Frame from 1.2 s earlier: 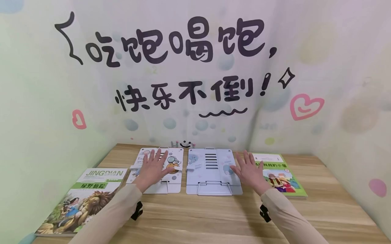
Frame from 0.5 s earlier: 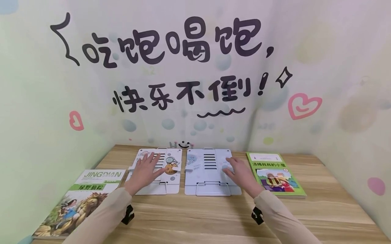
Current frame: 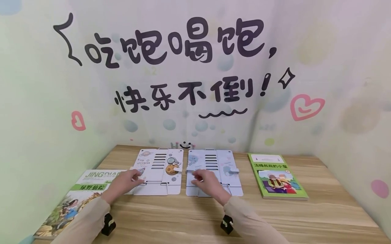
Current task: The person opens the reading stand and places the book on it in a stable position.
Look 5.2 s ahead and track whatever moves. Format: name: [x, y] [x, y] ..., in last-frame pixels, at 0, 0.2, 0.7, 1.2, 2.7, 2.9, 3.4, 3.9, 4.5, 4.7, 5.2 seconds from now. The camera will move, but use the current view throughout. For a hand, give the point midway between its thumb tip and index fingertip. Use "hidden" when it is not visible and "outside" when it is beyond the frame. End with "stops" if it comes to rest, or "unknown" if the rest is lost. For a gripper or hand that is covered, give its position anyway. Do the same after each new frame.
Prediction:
white reading stand with astronaut print: [156, 171] [156, 171] [157, 171] [157, 172] [157, 171] [157, 171] [157, 170] [157, 169] [157, 167] [157, 165] [155, 163]
left hand: [142, 179] [139, 185] [137, 188] [136, 188] [131, 165] [131, 160] [134, 163] [135, 164] [133, 162] [133, 161] [132, 159]
right hand: [191, 178] [177, 183] [168, 190] [169, 189] [184, 165] [183, 161] [180, 163] [179, 164] [180, 162] [181, 160] [180, 158]

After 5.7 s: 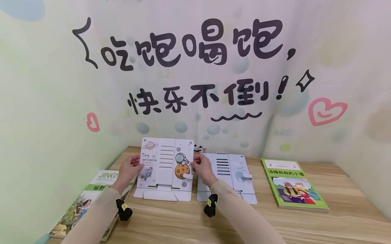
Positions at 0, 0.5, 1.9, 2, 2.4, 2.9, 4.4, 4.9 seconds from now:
white reading stand with astronaut print: [166, 165] [165, 166] [165, 171] [164, 172] [161, 174] [156, 184] [152, 191] [156, 188]
left hand: [141, 161] [140, 161] [181, 146] [180, 148] [176, 152] [168, 165] [162, 171] [164, 167]
right hand: [191, 162] [191, 162] [190, 172] [189, 174] [199, 166] [197, 166] [190, 167] [198, 174]

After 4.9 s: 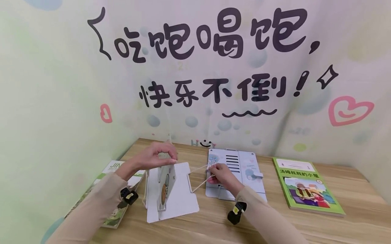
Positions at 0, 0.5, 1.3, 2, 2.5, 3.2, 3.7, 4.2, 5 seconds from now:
white reading stand with astronaut print: [166, 183] [167, 182] [168, 181] [168, 182] [169, 183] [171, 177] [171, 175] [174, 171] [171, 164]
left hand: [174, 163] [175, 164] [178, 166] [181, 167] [183, 168] [181, 141] [179, 147] [170, 145] [153, 145]
right hand: [208, 170] [194, 174] [184, 194] [187, 196] [187, 197] [174, 205] [164, 202] [181, 191] [192, 171]

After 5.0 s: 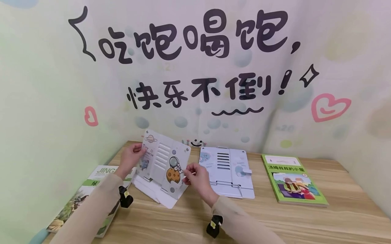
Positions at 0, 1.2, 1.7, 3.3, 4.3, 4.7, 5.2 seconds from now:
white reading stand with astronaut print: [162, 165] [163, 158] [163, 184] stops
JINGDIAN book with lion cover: [91, 197] [91, 197] [100, 197] [97, 201] [159, 134] [161, 137] [162, 147]
left hand: [143, 147] [137, 153] [97, 172] [69, 186] [132, 129] [138, 133] [139, 144]
right hand: [184, 171] [190, 154] [159, 177] [120, 207] [180, 141] [184, 143] [184, 151]

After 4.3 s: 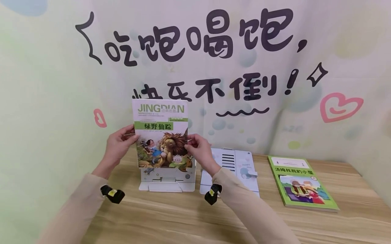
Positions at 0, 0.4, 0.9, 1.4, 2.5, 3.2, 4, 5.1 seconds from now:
JINGDIAN book with lion cover: [162, 135] [165, 138] [166, 148] [166, 154] stops
left hand: [137, 130] [142, 134] [144, 145] [144, 150] [150, 147] [205, 179] [213, 189] [212, 192]
right hand: [184, 143] [188, 144] [188, 153] [187, 160] [226, 156] [250, 180] [245, 193] [246, 197]

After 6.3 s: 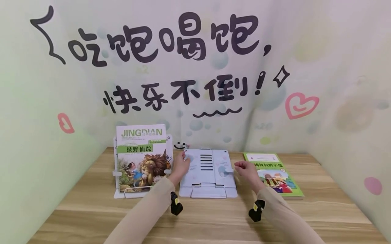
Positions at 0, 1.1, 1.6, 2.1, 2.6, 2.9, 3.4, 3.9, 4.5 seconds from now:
pale blue reading stand with elephant print: [207, 171] [208, 170] [212, 166] [214, 165] [215, 166] [215, 167] [214, 169] [214, 170] [214, 176]
left hand: [187, 155] [185, 161] [188, 157] [189, 156] [188, 157] [188, 156] [199, 135] [226, 143] [231, 152]
right hand: [235, 166] [233, 166] [236, 165] [240, 166] [242, 167] [243, 168] [242, 172] [241, 177] [243, 182]

